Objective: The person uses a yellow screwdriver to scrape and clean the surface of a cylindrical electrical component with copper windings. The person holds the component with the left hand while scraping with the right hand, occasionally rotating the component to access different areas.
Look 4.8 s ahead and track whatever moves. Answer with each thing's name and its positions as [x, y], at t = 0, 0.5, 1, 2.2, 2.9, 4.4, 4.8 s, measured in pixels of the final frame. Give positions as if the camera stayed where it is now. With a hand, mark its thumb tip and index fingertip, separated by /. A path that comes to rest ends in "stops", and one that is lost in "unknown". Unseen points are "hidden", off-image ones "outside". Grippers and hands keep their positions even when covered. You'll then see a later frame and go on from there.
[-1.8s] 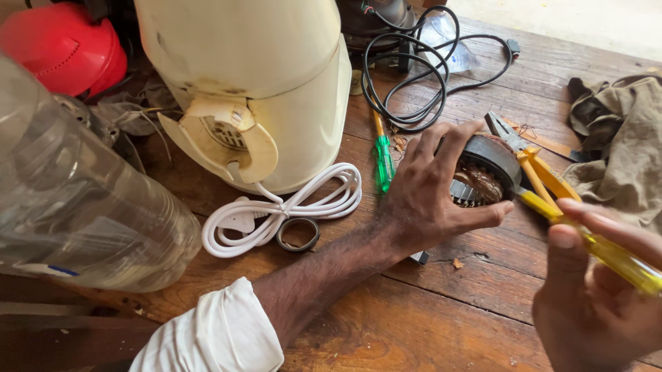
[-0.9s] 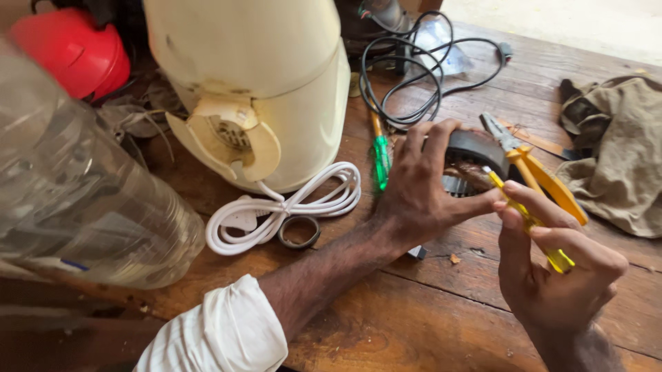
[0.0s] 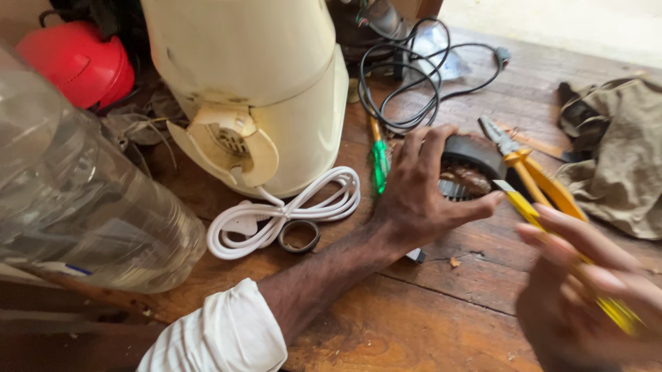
yellow screwdriver: [567, 253] [591, 246] [588, 250] [543, 238] [564, 256] [525, 236] [582, 268]
right hand: [541, 234]/[577, 240] [533, 200]/[572, 181] [542, 241]/[590, 249] [524, 233]/[575, 245] [544, 254]/[567, 258] [525, 250]/[537, 246] [520, 232]/[530, 206]

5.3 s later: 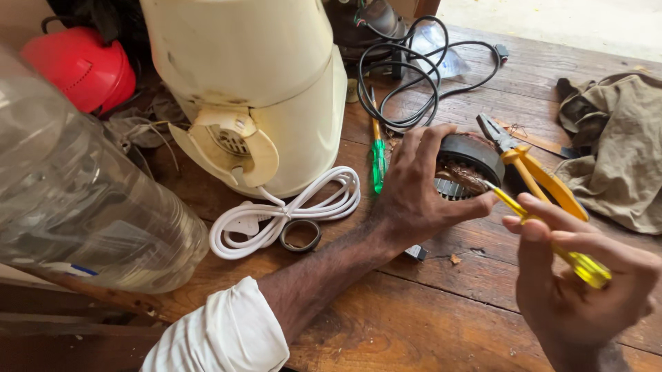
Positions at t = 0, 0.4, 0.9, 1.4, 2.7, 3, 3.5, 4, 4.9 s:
yellow screwdriver: [546, 232] [534, 232] [526, 228] [523, 227] [509, 228] [522, 229] [536, 249] [549, 222] [527, 215]
left hand: [495, 205]/[451, 127] [490, 205]/[449, 128] [488, 203]/[447, 128] [490, 204]/[447, 129] [492, 194]/[443, 126] [497, 199]/[447, 127] [503, 198]/[455, 125] [493, 194]/[452, 121] [503, 194]/[455, 125]
right hand: [536, 233]/[570, 239] [522, 229]/[561, 232] [510, 225]/[555, 226] [506, 220]/[537, 226] [490, 223]/[507, 217] [501, 226]/[534, 219] [508, 226]/[522, 229] [526, 224]/[599, 231] [519, 220]/[562, 227]

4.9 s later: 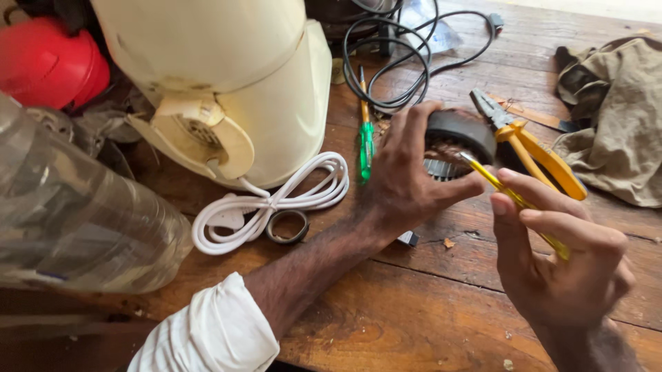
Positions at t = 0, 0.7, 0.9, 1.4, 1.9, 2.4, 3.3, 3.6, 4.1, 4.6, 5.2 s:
yellow screwdriver: [515, 205] [558, 243] [554, 230] [525, 210] [525, 213] [522, 212] [555, 228] [524, 217] [553, 231] [550, 251] hidden
right hand: [507, 210]/[552, 216] [525, 207]/[552, 212] [526, 208]/[561, 217] [516, 222]/[543, 234] [511, 213]/[531, 226] [511, 216]/[547, 221] [542, 222]/[546, 245] [505, 213]/[552, 218] [543, 224]/[560, 233] [511, 245]/[569, 242] outside/[371, 367]

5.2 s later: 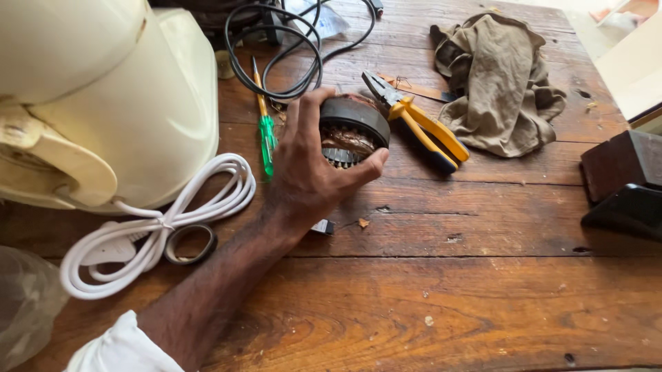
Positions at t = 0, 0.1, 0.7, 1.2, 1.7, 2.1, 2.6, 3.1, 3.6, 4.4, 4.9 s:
yellow screwdriver: hidden hidden hidden hidden [309, 256] [430, 159] [412, 163] [426, 165] [442, 159] [398, 165] [404, 165]
cylindrical motor stator with copper windings: [352, 131] [350, 131] [346, 125] [348, 124] [345, 122] [353, 116] [352, 118] [357, 121] [357, 122] [347, 117] [347, 118]
left hand: [386, 155]/[338, 96] [382, 154]/[332, 94] [382, 152]/[328, 88] [384, 152]/[331, 88] [380, 149]/[324, 77] [390, 145]/[333, 74] [395, 150]/[328, 71] [396, 146]/[349, 73] [390, 151]/[343, 74] [386, 151]/[331, 72] [382, 149]/[330, 73]
right hand: outside/[306, 358] outside/[285, 361] outside/[239, 348] outside/[255, 332] [259, 278]/[295, 195] [424, 169]/[471, 150] [397, 164]/[420, 136] [412, 168]/[442, 138] [423, 162]/[487, 144] [393, 173]/[415, 173] [388, 167]/[420, 160]

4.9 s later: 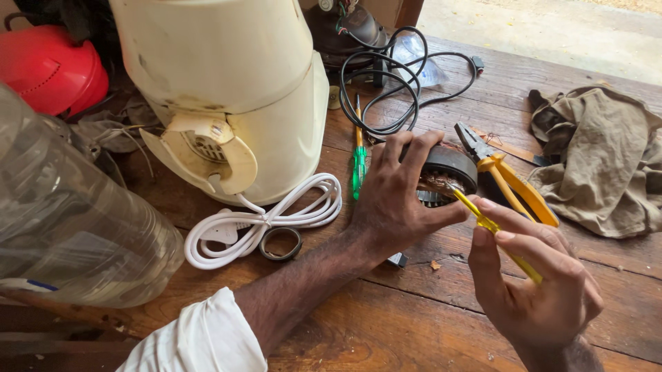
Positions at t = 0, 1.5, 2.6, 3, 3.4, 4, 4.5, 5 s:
yellow screwdriver: [499, 234] [508, 234] [540, 236] [544, 230] [535, 227] [546, 239] [514, 219] [523, 223]
cylindrical motor stator with copper windings: [443, 177] [443, 180] [452, 192] [452, 186] [453, 182] stops
left hand: [472, 211]/[435, 136] [474, 201]/[439, 143] [471, 206]/[438, 210] [462, 197]/[453, 180] [469, 206]/[460, 140] stops
right hand: [480, 231]/[517, 233] [492, 238]/[527, 243] [517, 240]/[570, 243] [529, 241]/[593, 242] [521, 239]/[573, 238] [534, 246]/[593, 261] [492, 234]/[524, 224] [517, 225]/[568, 230]

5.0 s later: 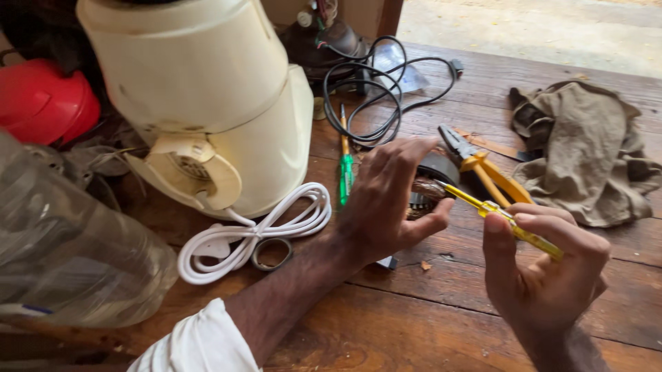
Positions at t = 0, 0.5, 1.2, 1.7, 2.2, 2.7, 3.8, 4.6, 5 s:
yellow screwdriver: [500, 218] [490, 220] [484, 214] [494, 212] [508, 212] [498, 233] [487, 227] [476, 235] [521, 255]
left hand: [450, 205]/[432, 140] [447, 211]/[430, 143] [445, 207]/[429, 153] [444, 209]/[430, 155] [448, 209]/[435, 152] [447, 210]/[430, 145] [449, 213]/[422, 142] [452, 208]/[413, 136] [451, 207]/[418, 140]
right hand: [494, 220]/[541, 221] [488, 227]/[527, 227] [484, 220]/[514, 224] [499, 202]/[524, 207] [520, 202]/[546, 207] [487, 225]/[532, 226] [467, 228]/[521, 221] [457, 235]/[489, 233] [506, 226]/[503, 205]

